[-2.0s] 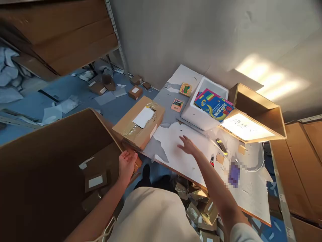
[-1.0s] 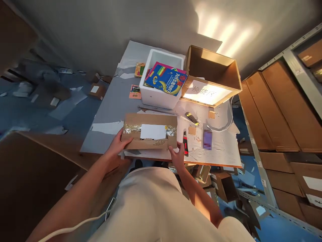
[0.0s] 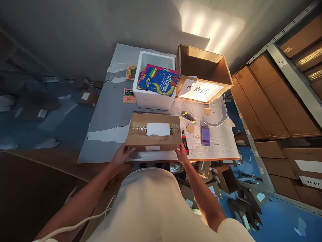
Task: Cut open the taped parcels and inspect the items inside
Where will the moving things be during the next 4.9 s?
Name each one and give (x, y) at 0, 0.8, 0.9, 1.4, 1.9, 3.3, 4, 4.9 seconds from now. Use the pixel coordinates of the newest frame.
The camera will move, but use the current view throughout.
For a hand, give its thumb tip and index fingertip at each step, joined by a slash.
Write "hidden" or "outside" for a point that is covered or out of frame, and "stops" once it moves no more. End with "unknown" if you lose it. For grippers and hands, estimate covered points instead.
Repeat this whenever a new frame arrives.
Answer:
taped cardboard parcel: (154, 133) (154, 133) (153, 133) (152, 134) (152, 132) (152, 132) (153, 130) (151, 127)
left hand: (135, 149)/(134, 145) (127, 136)/(131, 136) (129, 144)/(130, 141) (129, 145)/(129, 145) (128, 129)/(129, 135) (128, 127)/(129, 132) (131, 147)/(131, 143) (129, 123)/(128, 131)
right hand: (174, 149)/(175, 144) (180, 138)/(177, 135) (178, 145)/(176, 140) (176, 144)/(175, 143) unknown

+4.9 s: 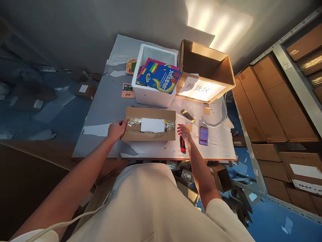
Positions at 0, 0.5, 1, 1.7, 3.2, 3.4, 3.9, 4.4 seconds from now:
red and black utility knife: (183, 143) (182, 136) (175, 117) (131, 122) (138, 121) (138, 120) (138, 121) (153, 120)
left hand: (127, 119)/(126, 126) (125, 125)/(124, 126) (139, 139)/(138, 128) (139, 139)/(138, 128) (139, 138)/(138, 129) (140, 138)/(138, 129) stops
right hand: (181, 125)/(178, 127) (178, 144)/(184, 139) (177, 126)/(179, 115) (148, 126)/(135, 122) (147, 121)/(136, 120) (148, 121)/(137, 120) (151, 121)/(139, 121) (165, 122)/(154, 121)

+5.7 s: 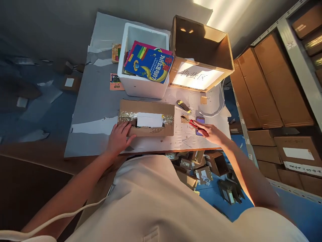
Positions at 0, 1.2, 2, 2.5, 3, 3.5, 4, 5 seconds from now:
red and black utility knife: (198, 127) (182, 125) (183, 139) (174, 133) (167, 114) (164, 151) (178, 117) (175, 126)
right hand: (199, 131)/(191, 121) (185, 130)/(181, 120) (186, 146)/(183, 134) (175, 133)/(176, 132) (166, 115)/(168, 113) (166, 150)/(165, 148) (176, 117)/(177, 117) (180, 130)/(175, 120)

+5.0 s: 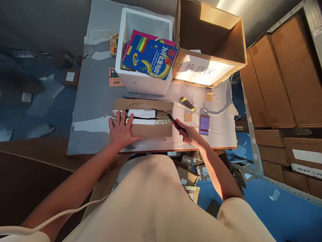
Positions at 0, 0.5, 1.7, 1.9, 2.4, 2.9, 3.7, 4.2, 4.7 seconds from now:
taped cardboard parcel: (143, 119) (143, 118) (141, 117) (142, 118) (142, 118) (142, 118) (143, 118) (145, 127) (145, 121)
red and black utility knife: (178, 126) (183, 135) (177, 138) (179, 136) (179, 131) (172, 135) (174, 135) (180, 129) (178, 135)
right hand: (183, 132)/(178, 120) (186, 139)/(181, 127) (180, 147)/(178, 133) (180, 143)/(180, 129) (181, 140)/(181, 127) (176, 150)/(173, 131) (168, 137)/(173, 133) (173, 131)/(177, 126) (174, 136)/(177, 133)

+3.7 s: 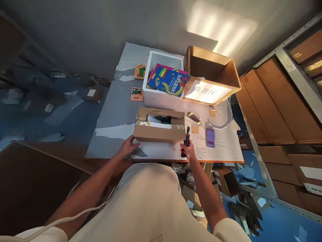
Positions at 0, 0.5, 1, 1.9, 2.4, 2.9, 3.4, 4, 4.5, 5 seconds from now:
taped cardboard parcel: (159, 126) (162, 133) (162, 129) (162, 134) (161, 128) stops
red and black utility knife: (186, 143) (192, 136) (190, 142) (192, 132) (160, 125) (154, 125) (196, 131) (197, 139) (195, 136) (197, 139)
left hand: (142, 141)/(137, 132) (139, 132)/(139, 131) (143, 141)/(141, 134) (144, 134)/(139, 131) (149, 138)/(151, 131) (148, 138)/(150, 131) (149, 137)/(150, 130) (166, 144)/(161, 125) (168, 143)/(160, 122) (168, 141)/(159, 121)
right hand: (181, 143)/(184, 141) (186, 137)/(189, 134) (187, 142)/(188, 141) (186, 133)/(190, 136) (167, 129)/(161, 121) (160, 128)/(148, 124) (198, 132)/(185, 129) (198, 142)/(196, 134) (197, 140)/(193, 133) (197, 143)/(191, 135)

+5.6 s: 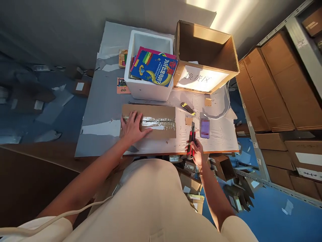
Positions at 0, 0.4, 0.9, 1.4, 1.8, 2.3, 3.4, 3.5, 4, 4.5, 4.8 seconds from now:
red and black utility knife: (191, 141) (179, 131) (170, 122) (172, 153) (174, 143) (179, 115) (182, 127) (184, 130) (181, 135) (188, 135) (181, 134)
left hand: (149, 126)/(141, 111) (122, 111)/(123, 110) (134, 143)/(132, 145) (140, 104)/(137, 95) (130, 104)/(128, 101) (123, 134)/(115, 127) (147, 135)/(137, 116) (147, 135)/(138, 116) (148, 135)/(137, 116) (146, 135)/(139, 118) (144, 140)/(142, 127)
right hand: (191, 142)/(190, 139) (179, 130)/(180, 129) (169, 122)/(170, 120) (171, 151)/(170, 148) (172, 144)/(172, 140) (177, 117)/(178, 116) (182, 129)/(177, 119) (182, 131)/(177, 121) (181, 136)/(180, 124) (188, 138)/(191, 131) (181, 140)/(183, 133)

